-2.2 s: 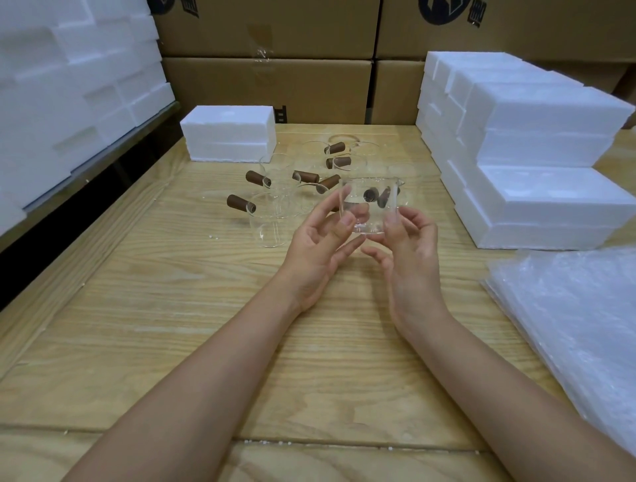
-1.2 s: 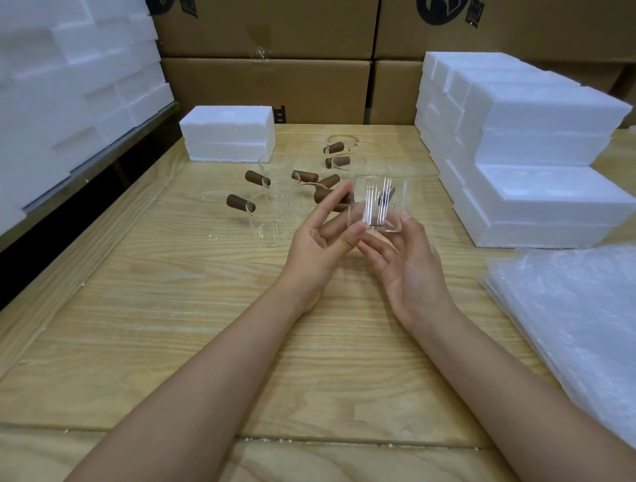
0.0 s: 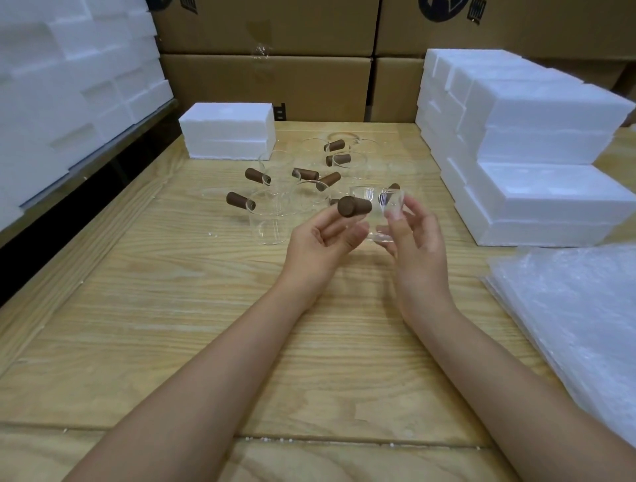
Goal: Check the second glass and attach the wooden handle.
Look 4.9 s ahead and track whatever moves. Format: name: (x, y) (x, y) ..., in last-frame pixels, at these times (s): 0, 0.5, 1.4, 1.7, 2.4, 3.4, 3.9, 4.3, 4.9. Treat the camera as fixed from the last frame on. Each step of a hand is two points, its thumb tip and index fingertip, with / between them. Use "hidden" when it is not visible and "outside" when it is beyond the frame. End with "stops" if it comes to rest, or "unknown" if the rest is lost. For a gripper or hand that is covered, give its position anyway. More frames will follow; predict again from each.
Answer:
glass cup with wooden handle: (376, 213) (375, 208) (361, 219) (370, 227) (375, 226) (358, 231) (356, 209) (373, 218) (366, 228)
left hand: (364, 228)/(364, 208) (360, 215)/(343, 194) (365, 233)/(349, 208) (378, 244)/(355, 212) (386, 256)/(355, 214) (346, 211)/(370, 221) (368, 235)/(339, 184) (382, 250)/(360, 184) (375, 250)/(354, 194)
right hand: (391, 206)/(397, 192) (391, 208)/(378, 205) (386, 214)/(397, 209) (419, 202)/(422, 227) (423, 197)/(423, 220) (372, 218)/(365, 208) (421, 195)/(391, 202) (427, 213)/(411, 242) (399, 204)/(408, 226)

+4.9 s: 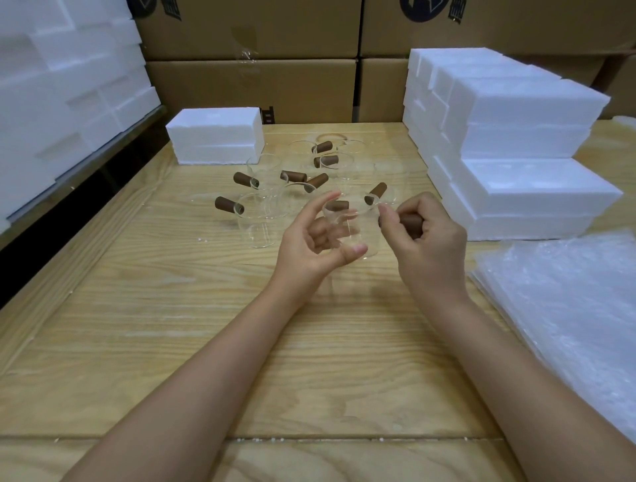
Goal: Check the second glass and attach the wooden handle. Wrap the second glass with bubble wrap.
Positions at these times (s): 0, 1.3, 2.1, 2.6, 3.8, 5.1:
left hand: (361, 248)/(340, 195) (362, 259)/(340, 201) (358, 266)/(344, 202) (357, 266)/(333, 205) (359, 263)/(343, 216) (358, 261)/(333, 202)
right hand: (382, 203)/(392, 224) (362, 244)/(357, 231) (373, 244)/(366, 232) (376, 236)/(368, 228) (376, 243)/(375, 232) unknown

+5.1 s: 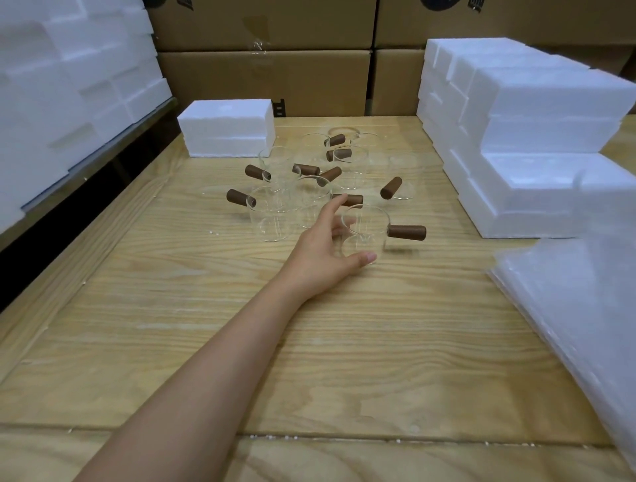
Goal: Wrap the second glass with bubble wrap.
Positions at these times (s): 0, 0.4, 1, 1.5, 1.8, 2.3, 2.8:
glass cup with wooden handle: (365, 234) (365, 234) (365, 234) (365, 234) (366, 234) (376, 253) (367, 207)
bubble wrap sheet: hidden (436, 170) (396, 196) (374, 202) (327, 148) (334, 180) (368, 201)
left hand: (372, 257)/(347, 195) (372, 227)/(348, 184) (362, 229)/(325, 158) (307, 144)/(310, 148) (254, 110)/(259, 121) (273, 132)/(275, 141) (328, 147)/(327, 152)

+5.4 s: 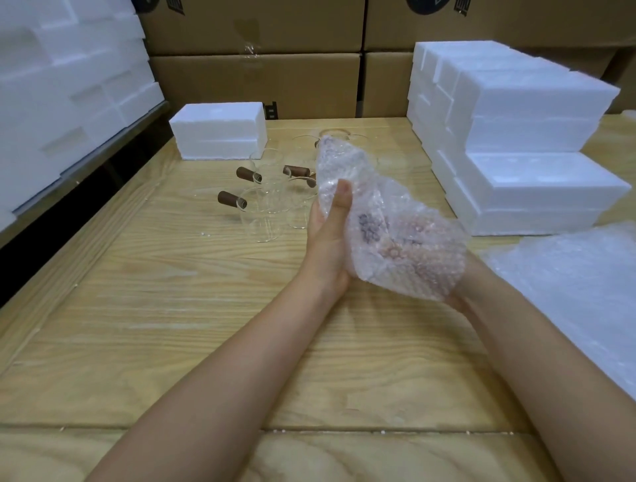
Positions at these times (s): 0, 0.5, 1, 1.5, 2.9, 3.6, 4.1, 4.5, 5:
glass cup with wooden handle: (360, 221) (346, 219) (361, 218) (365, 215) (391, 253) (382, 248) (379, 241) (395, 238) (391, 240)
bubble wrap sheet: (386, 227) (361, 211) (394, 203) (392, 194) (397, 239) (385, 240) (380, 235) (397, 234) (393, 239)
left hand: (367, 175)/(359, 176) (318, 186)/(373, 185) (325, 184)/(379, 183) (348, 180)/(376, 188) (393, 244)/(397, 230) (387, 229)/(383, 222) (370, 231)/(374, 216) (379, 246)/(406, 209) (385, 242)/(404, 211)
right hand: (383, 245)/(377, 242) (369, 240)/(363, 236) (460, 188)/(449, 174) (402, 199)/(403, 202) (389, 236)/(396, 247) (377, 236)/(369, 229) (375, 213)/(372, 219) (398, 231)/(391, 212) (390, 217)/(390, 206)

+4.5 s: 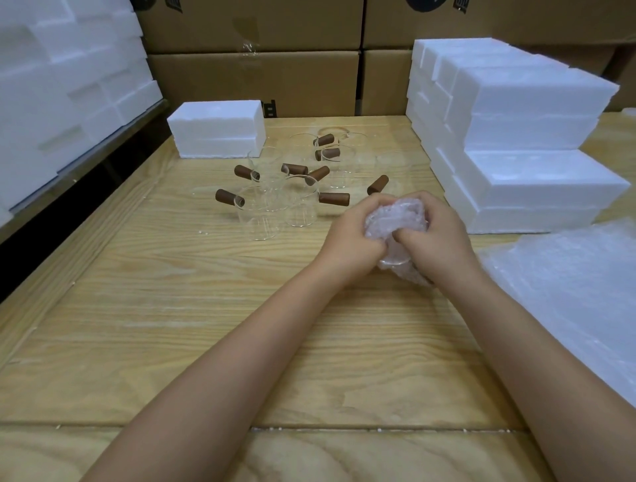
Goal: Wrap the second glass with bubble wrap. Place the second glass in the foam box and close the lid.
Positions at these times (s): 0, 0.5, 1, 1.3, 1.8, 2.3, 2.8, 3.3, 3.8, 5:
glass cup with wooden handle: (394, 237) (389, 238) (380, 232) (391, 233) (395, 234) (369, 216) (378, 222) (390, 216) stops
bubble wrap sheet: (396, 233) (391, 237) (380, 229) (392, 231) (396, 232) (377, 214) (384, 221) (396, 215) stops
left hand: (377, 244)/(404, 207) (383, 240)/(402, 209) (362, 233)/(390, 202) (381, 238)/(399, 202) (403, 258)/(400, 195) (384, 228)/(359, 195) (385, 246)/(360, 197) (388, 237)/(370, 189) unknown
right hand: (395, 229)/(389, 210) (388, 215)/(387, 204) (373, 234)/(379, 211) (394, 234)/(390, 227) (394, 222)/(399, 232) (406, 200)/(397, 208) (412, 201)/(407, 209) (423, 207)/(426, 199) unknown

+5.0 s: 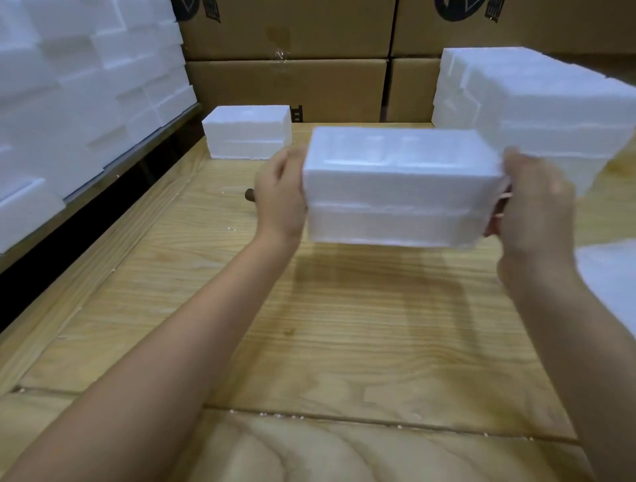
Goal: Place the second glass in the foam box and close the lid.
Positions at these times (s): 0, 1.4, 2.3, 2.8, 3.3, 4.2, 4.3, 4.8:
glass cup with wooden handle: (417, 216) (417, 216) (417, 216) (418, 215) (389, 174) (367, 180) (366, 177) (364, 190)
bubble wrap sheet: (421, 214) (421, 214) (421, 214) (423, 214) (393, 173) (371, 178) (371, 176) (367, 188)
white foam box lid: hidden (241, 220) (229, 251) stops

